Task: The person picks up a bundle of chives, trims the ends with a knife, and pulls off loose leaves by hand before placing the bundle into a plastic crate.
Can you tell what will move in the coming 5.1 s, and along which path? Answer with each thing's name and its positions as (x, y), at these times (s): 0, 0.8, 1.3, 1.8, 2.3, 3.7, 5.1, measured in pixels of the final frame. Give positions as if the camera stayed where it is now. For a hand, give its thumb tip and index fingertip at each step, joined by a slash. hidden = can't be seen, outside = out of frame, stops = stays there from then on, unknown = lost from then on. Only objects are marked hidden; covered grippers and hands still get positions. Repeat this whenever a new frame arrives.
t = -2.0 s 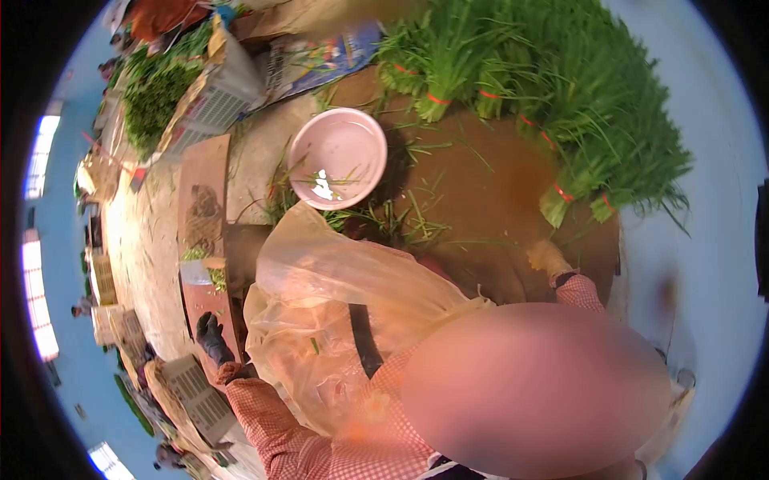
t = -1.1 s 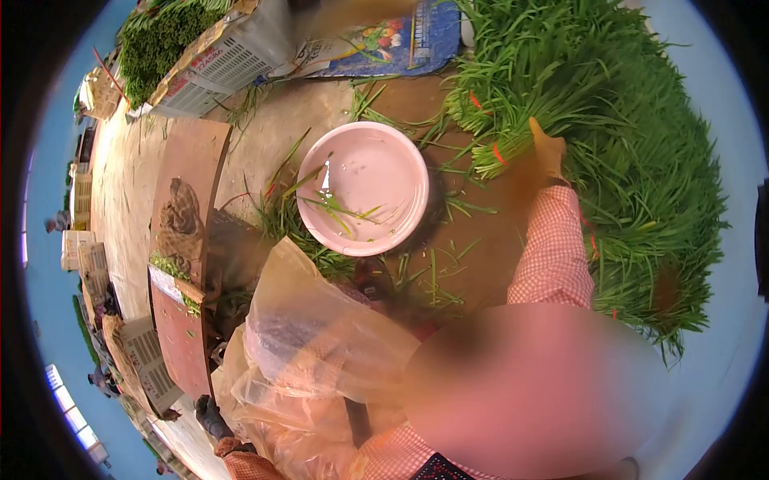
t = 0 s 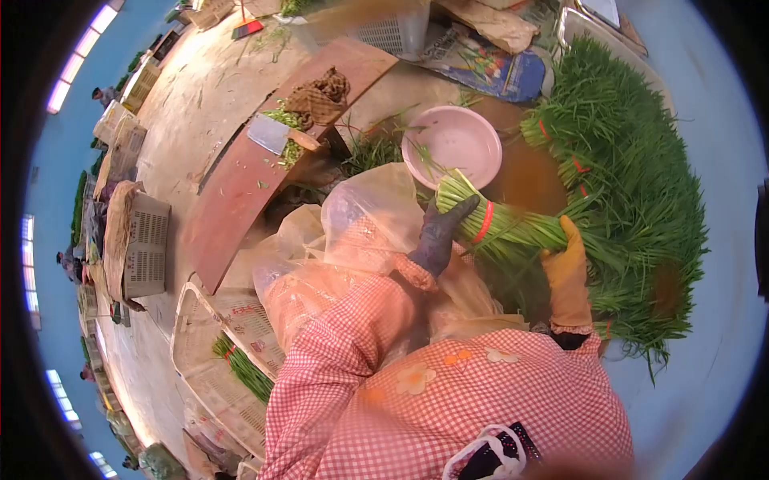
chive bundle tied with red band: (529, 233) (451, 162) (322, 142) (291, 206) (274, 163) (302, 247) (296, 248)
left hand: (468, 206)/(470, 190) (487, 108)/(408, 4) (297, 157)/(282, 134) (226, 204)/(231, 189) (240, 168)/(210, 127) (272, 254)/(274, 242) (286, 271)/(257, 242)
right hand: (547, 240)/(558, 218) (437, 210)/(460, 138) (327, 207)/(328, 126) (470, 204)/(466, 180) (297, 72)/(305, 170) (291, 236)/(296, 218) (276, 244)/(256, 232)

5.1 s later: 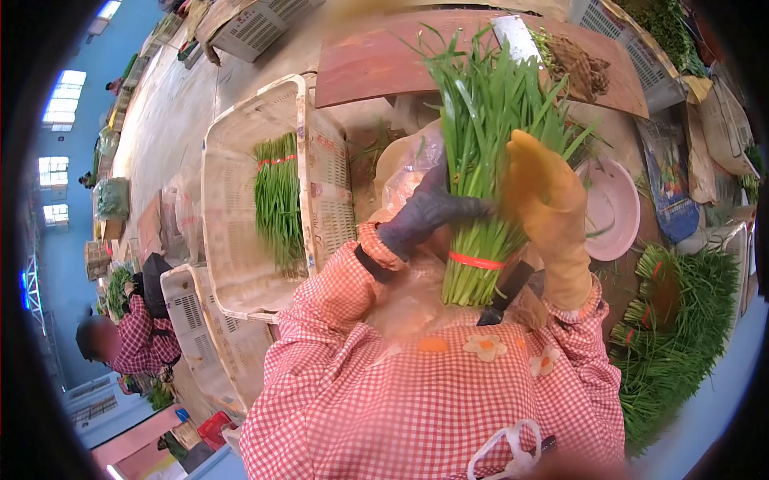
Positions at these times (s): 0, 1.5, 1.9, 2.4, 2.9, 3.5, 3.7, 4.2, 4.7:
chive bundle tied with red band: (488, 174) (488, 174) (492, 173) (478, 175) (486, 176) (497, 178) (506, 177) (498, 184) (498, 181)
left hand: (498, 205)/(486, 142) (474, 187)/(474, 155) (484, 159)/(480, 142) (449, 154)/(447, 132) (480, 184)/(477, 149) (489, 171)/(474, 146) (508, 170)/(500, 139) (475, 169)/(458, 135) (498, 171)/(470, 120)
right hand: (513, 172)/(515, 144) (578, 86)/(582, 64) (582, 189)/(582, 167) (495, 194)/(496, 172) (503, 167)/(504, 140) (571, 197)/(555, 201) (525, 152)/(528, 154) (540, 163)/(542, 162) (514, 158)/(534, 151)

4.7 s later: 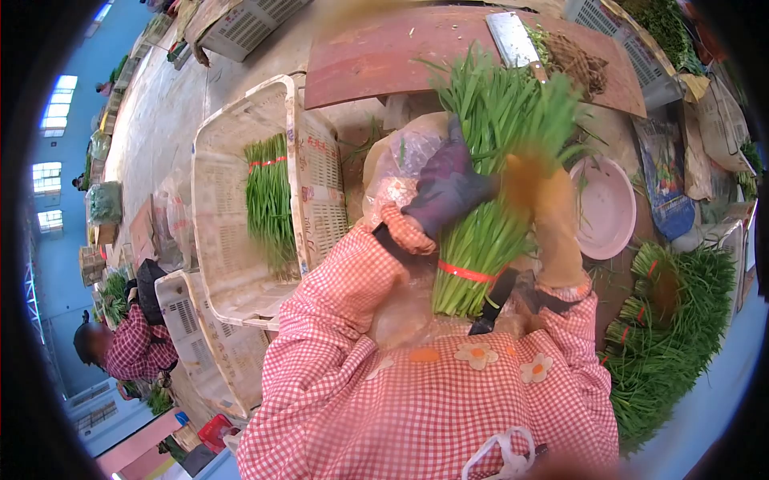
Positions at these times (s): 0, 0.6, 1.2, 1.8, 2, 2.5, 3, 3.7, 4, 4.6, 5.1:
left hand: (493, 177)/(464, 123) (467, 172)/(449, 137) (491, 183)/(455, 117) (451, 154)/(428, 99) (491, 236)/(487, 215) (494, 221)/(481, 207) (493, 93)/(483, 81) (500, 216)/(451, 148) (503, 195)/(448, 131) (476, 183)/(465, 142) (492, 203)/(458, 138)
right hand: (510, 163)/(530, 155) (532, 175)/(540, 160) (508, 162)/(525, 158) (527, 168)/(535, 162) (524, 166)/(535, 163) (523, 165)/(528, 161) (525, 171)/(535, 166) (536, 172)/(549, 169) (531, 169)/(546, 165) (547, 186)/(563, 170) (506, 156)/(530, 154)

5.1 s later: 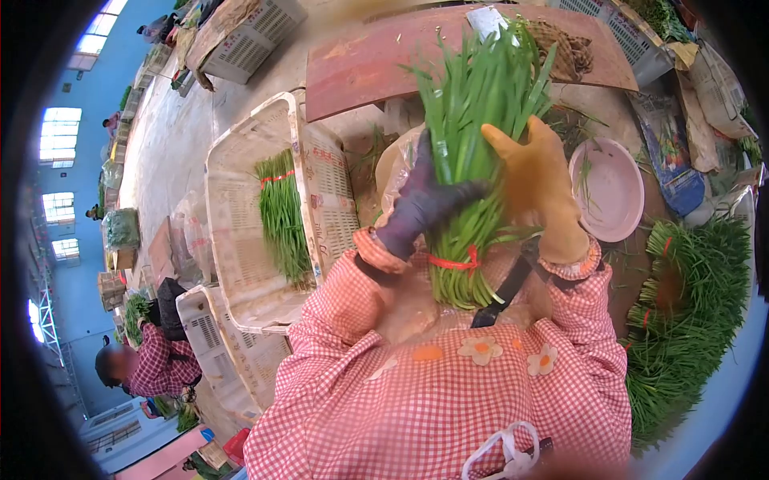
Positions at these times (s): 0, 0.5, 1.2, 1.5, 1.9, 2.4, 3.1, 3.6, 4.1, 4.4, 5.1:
chive bundle tied with red band: (473, 174) (483, 177) (477, 183) (476, 181) (471, 181) (464, 168) (453, 162) (453, 159) (469, 162) (476, 164) (467, 145)
left hand: (484, 187)/(445, 130) (483, 174)/(459, 125) (470, 181)/(449, 134) (472, 183)/(443, 130) (482, 172)/(427, 114) (446, 154)/(422, 117) (439, 155)/(423, 123) (437, 156)/(422, 124) (484, 146)/(439, 89) (473, 148)/(434, 95) (460, 142)/(437, 105)
right hand: (490, 139)/(517, 136) (499, 153)/(532, 131) (513, 165)/(541, 142) (514, 162)/(536, 146) (516, 133)/(539, 131) (510, 147)/(539, 126) (493, 124)/(501, 81) (479, 124)/(495, 94) (477, 121)/(476, 116) (549, 64)/(546, 62) (516, 58)/(501, 34)

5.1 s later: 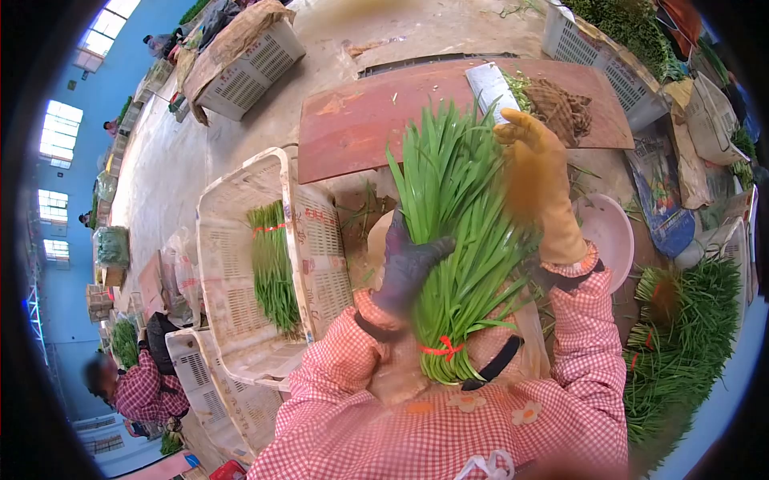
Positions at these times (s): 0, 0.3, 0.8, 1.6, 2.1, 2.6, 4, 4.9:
chive bundle tied with red band: (461, 242) (459, 242) (455, 243) (461, 242) (459, 241) (458, 243) (459, 258) (455, 253)
left hand: (455, 241)/(433, 196) (453, 240)/(431, 197) (451, 239)/(429, 200) (448, 237)/(432, 201) (453, 238)/(435, 199) (450, 236)/(434, 198) (472, 249)/(416, 180) (435, 221)/(422, 187)
right hand: (518, 142)/(505, 114) (511, 155)/(496, 131) (492, 164)/(503, 127) (497, 157)/(498, 133) (487, 156)/(491, 128) (565, 155)/(561, 137) (493, 165)/(506, 135) (566, 170)/(591, 149)

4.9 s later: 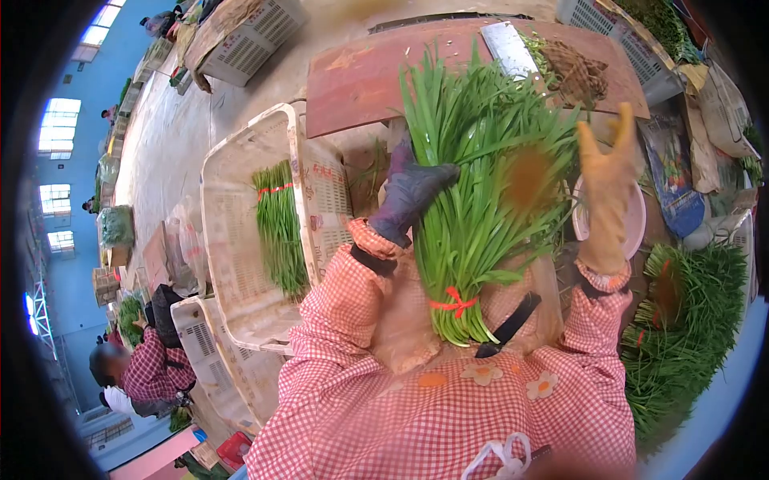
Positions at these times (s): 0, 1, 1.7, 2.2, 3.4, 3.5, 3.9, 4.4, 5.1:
chive bundle tied with red band: (473, 202) (482, 212) (478, 216) (478, 214) (478, 210) (476, 209) (476, 208) (474, 215) (443, 213)
left hand: (454, 166)/(440, 132) (487, 196)/(446, 127) (478, 190)/(438, 123) (479, 190)/(445, 129) (478, 178)/(445, 124) (465, 179)/(442, 130) (450, 180)/(436, 143) (490, 191)/(447, 123) (422, 190)/(416, 161)
right hand: (587, 122)/(612, 104) (577, 115)/(563, 86) (505, 227)/(503, 192) (521, 180)/(525, 153) (498, 142)/(523, 121) (510, 151)/(541, 118) (553, 170)/(569, 155) (479, 98)/(504, 85) (496, 217)/(527, 171)

